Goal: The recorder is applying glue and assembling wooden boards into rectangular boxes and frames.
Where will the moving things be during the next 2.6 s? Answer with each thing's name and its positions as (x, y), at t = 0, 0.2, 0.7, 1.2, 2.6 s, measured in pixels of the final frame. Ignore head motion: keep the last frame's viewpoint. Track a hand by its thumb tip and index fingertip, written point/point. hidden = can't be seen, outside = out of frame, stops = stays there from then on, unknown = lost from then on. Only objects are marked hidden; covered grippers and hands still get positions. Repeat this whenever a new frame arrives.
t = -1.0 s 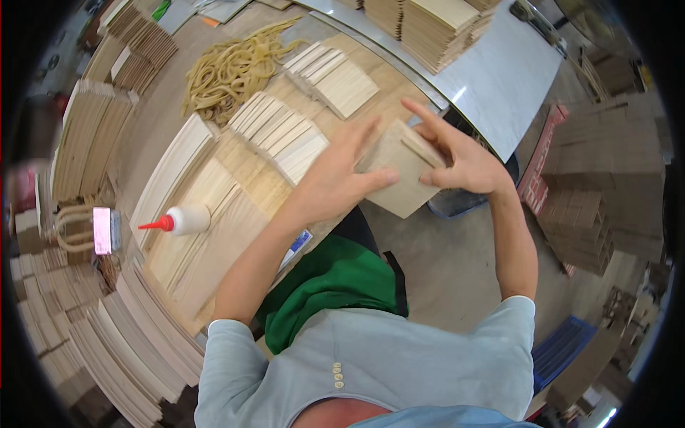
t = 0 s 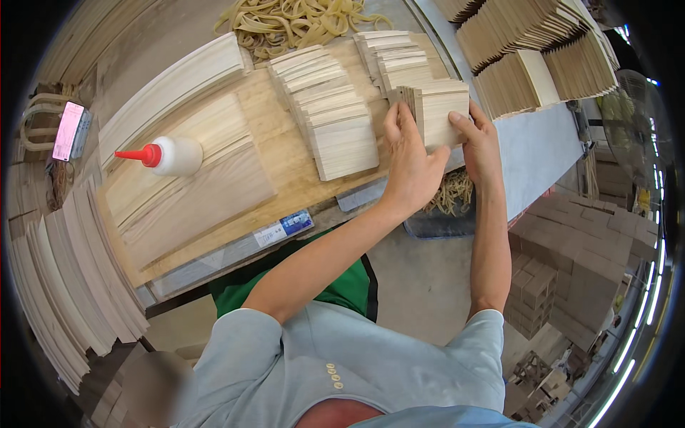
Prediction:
stack of small wooden boards: (437, 112) (435, 107) (434, 116) (436, 128) (441, 145)
left hand: (442, 147)/(398, 105) (440, 137)/(395, 99) (443, 150)/(396, 112) (442, 164)/(396, 123) (440, 188)/(406, 138)
right hand: (454, 113)/(451, 97) (451, 105)/(446, 91) (450, 115)/(448, 100) (449, 125)/(452, 107) (450, 144)/(463, 123)

